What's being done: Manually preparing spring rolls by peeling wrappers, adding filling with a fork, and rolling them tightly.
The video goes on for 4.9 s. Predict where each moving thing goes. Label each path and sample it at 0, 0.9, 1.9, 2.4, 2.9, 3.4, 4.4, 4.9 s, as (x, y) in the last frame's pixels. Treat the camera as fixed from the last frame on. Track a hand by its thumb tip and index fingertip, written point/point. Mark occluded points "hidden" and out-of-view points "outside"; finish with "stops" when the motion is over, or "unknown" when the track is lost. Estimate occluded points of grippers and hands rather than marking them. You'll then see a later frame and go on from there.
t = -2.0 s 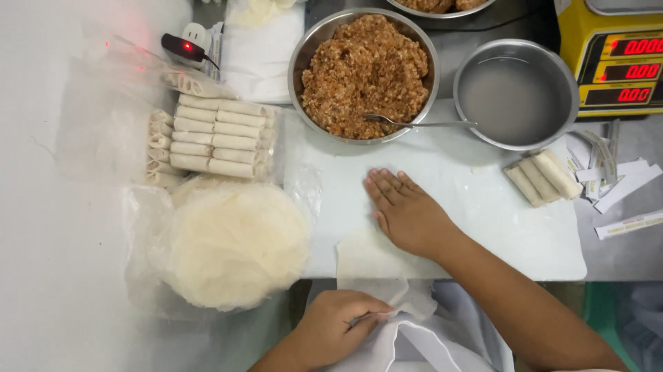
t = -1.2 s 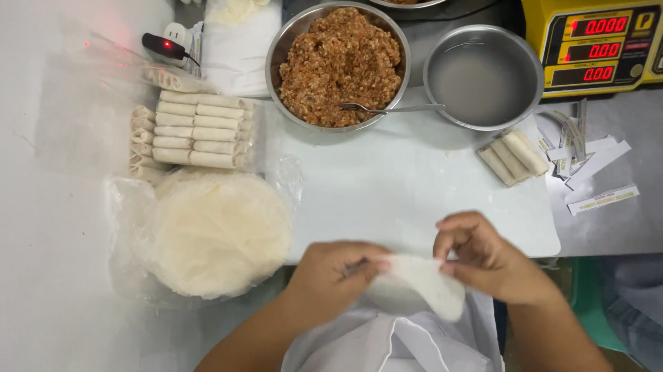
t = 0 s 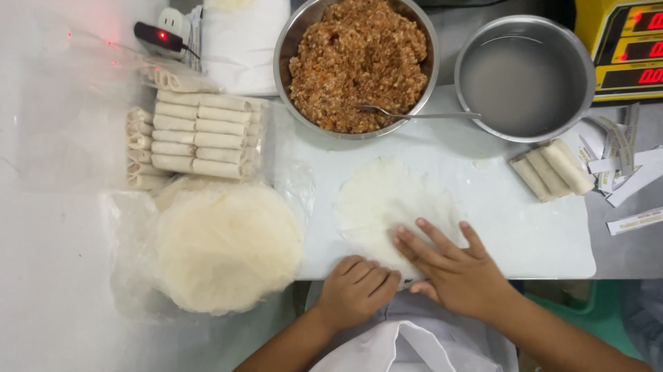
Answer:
metal fork: (416, 115) (416, 115) (416, 115) (416, 115) (410, 114) (418, 55) (468, 197) (473, 243)
small portion of meat filling: hidden hidden hidden hidden hidden hidden (400, 213) (400, 251)
left hand: (397, 274)/(396, 276) (386, 269)/(393, 282) (396, 270)/(394, 280) (391, 270)/(392, 281) (380, 267)/(385, 280) (376, 261)/(372, 282) (395, 267)/(388, 275) (394, 267)/(387, 279)
right hand: (406, 291)/(393, 239) (500, 202)/(480, 176) (391, 186)/(381, 155) (392, 170)/(392, 137) (412, 143)/(408, 123) (478, 67)/(451, 75) (453, 193)/(479, 208) (474, 245)/(494, 251)

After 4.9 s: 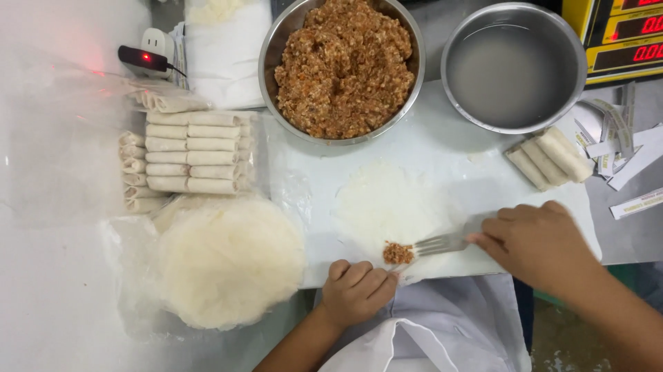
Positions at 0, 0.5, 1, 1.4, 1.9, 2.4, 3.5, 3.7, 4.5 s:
metal fork: (471, 239) (462, 240) (464, 130) (391, 100) (419, 119) (456, 239) (461, 228) (450, 223) (433, 168)
left hand: (393, 269)/(387, 282) (393, 268)/(389, 280) (382, 272)/(388, 280) (379, 270)/(382, 280) (381, 270)/(384, 280) (393, 270)/(387, 283) (390, 269)/(389, 284) (387, 268)/(389, 284) (380, 276)/(386, 280)
right hand: (474, 239)/(495, 244) (464, 238)/(489, 243) (450, 128)/(480, 137) (388, 90)/(407, 106) (419, 117)/(440, 135) (446, 240)/(473, 246) (463, 229)/(480, 234) (445, 222)/(471, 231) (435, 170)/(446, 175)

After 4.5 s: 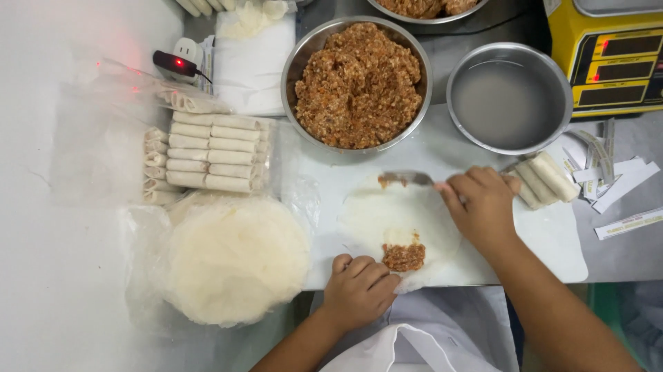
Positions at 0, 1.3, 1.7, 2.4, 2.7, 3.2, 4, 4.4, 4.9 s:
thin round wrapper, rolled into a spring roll: (401, 231) (399, 218) (398, 219) (394, 212) (394, 210) (393, 215) (407, 212) (394, 213) (396, 211)
metal fork: (437, 183) (412, 130) stops
left hand: (385, 280)/(390, 284) (397, 251)/(396, 248) (396, 260)/(397, 250) (367, 254)/(374, 235) (372, 265)/(372, 233) (348, 245)/(358, 241) (383, 249)/(399, 240) (382, 246)/(387, 249) (383, 246)/(385, 249)
right hand: (439, 184)/(449, 190) (417, 252)/(404, 242) (413, 255)/(408, 244) (439, 249)/(424, 222) (442, 250)/(420, 220) (446, 240)/(438, 233) (442, 238)/(428, 236) (413, 249)/(401, 248) (405, 220)/(388, 189)

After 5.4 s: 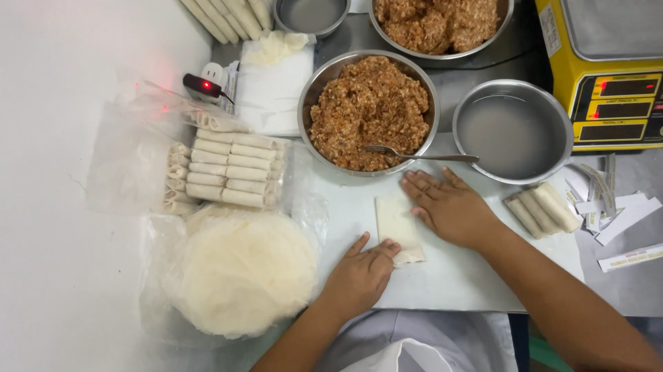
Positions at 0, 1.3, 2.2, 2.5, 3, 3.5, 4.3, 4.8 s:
thin round wrapper, rolled into a spring roll: (399, 231) (395, 233) (390, 224) (393, 222) (390, 219) (385, 207) (387, 209) (403, 236)
left hand: (385, 265)/(391, 263) (391, 251)/(393, 250) (387, 235)/(387, 225) (384, 228)/(388, 222) (385, 228)/(387, 218) (378, 201)/(372, 192) (390, 229)/(381, 196) (403, 254)/(399, 217)
right hand: (413, 210)/(403, 181) (415, 250)/(399, 249) (404, 236)/(407, 236) (407, 224)/(407, 225) (402, 227)/(406, 223) (395, 196)/(398, 194) (410, 223)/(389, 191) (462, 266)/(449, 237)

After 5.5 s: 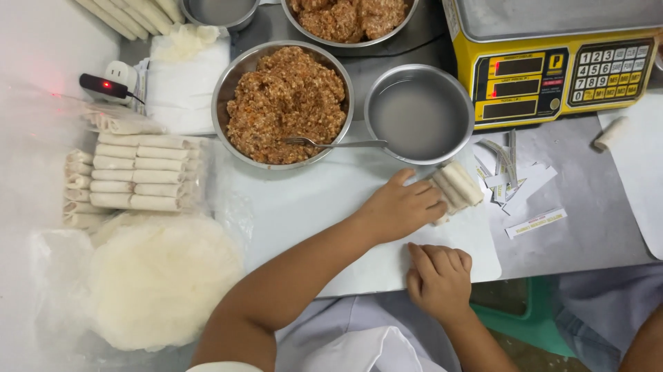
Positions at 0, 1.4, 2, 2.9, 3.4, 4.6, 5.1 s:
thin round wrapper, rolled into a spring roll: (435, 211) (424, 200) (424, 200) (424, 200) (424, 200) (422, 199) hidden
bunch of short spring rolls: (459, 186) (449, 181) (472, 209) (431, 230) (546, 116) (531, 11) (531, 11)
bunch of short spring rolls: hidden hidden (446, 202) (399, 214) (381, 207) (387, 207) (412, 220)
single short spring roll: hidden hidden (448, 170) (448, 170) (448, 170) (431, 190) hidden
left hand: (427, 201)/(435, 207) (309, 273)/(311, 262) (301, 263)/(304, 258) (406, 237)/(398, 185) (386, 189)/(392, 191) (405, 198)/(400, 191) (383, 198)/(408, 178)
right hand: (423, 267)/(411, 247) (434, 188)/(445, 166) (458, 212)/(479, 191) (414, 236)/(428, 207) (530, 110)/(563, 85) (419, 215)/(427, 192) (392, 235)/(415, 190)

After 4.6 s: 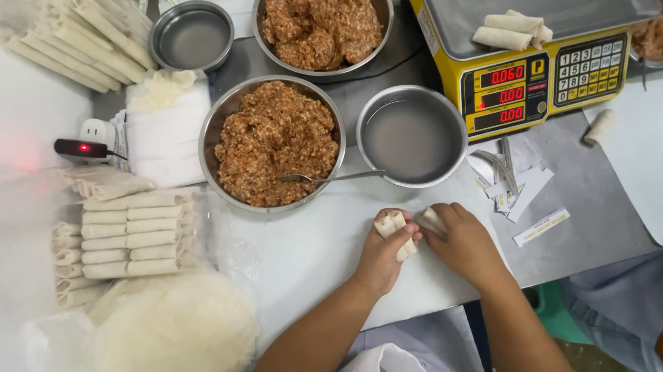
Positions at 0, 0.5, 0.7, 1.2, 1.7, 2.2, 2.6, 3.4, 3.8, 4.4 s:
bunch of short spring rolls: (396, 235) (425, 248) (458, 237) (477, 5) (468, 31) stops
left hand: (413, 224)/(406, 216) (393, 231)/(413, 204) (395, 231)/(418, 203) (395, 225)/(425, 213) (395, 224)/(423, 214) (400, 225)/(424, 218) (403, 227)/(427, 221) stops
right hand: (428, 237)/(432, 212) (407, 266)/(422, 215) (441, 247)/(446, 209) (459, 23)/outside outside/(605, 0) (556, 18)/(570, 3) (552, 22)/(560, 9) (463, 15)/(486, 12) outside/(541, 2) (490, 198)/(485, 189)

